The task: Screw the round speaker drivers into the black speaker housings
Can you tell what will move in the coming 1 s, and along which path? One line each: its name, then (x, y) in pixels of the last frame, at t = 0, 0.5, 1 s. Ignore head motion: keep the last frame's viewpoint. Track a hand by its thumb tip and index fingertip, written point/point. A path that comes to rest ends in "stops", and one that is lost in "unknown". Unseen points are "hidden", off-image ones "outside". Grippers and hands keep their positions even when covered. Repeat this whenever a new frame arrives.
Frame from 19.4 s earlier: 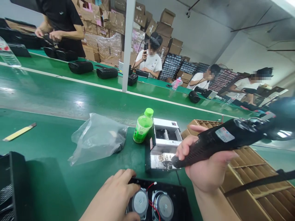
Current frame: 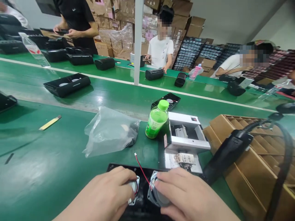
round speaker driver: (158, 190) (150, 191) (151, 192)
right hand: (161, 205)/(156, 188) (153, 195)/(152, 193) (152, 202)/(151, 191)

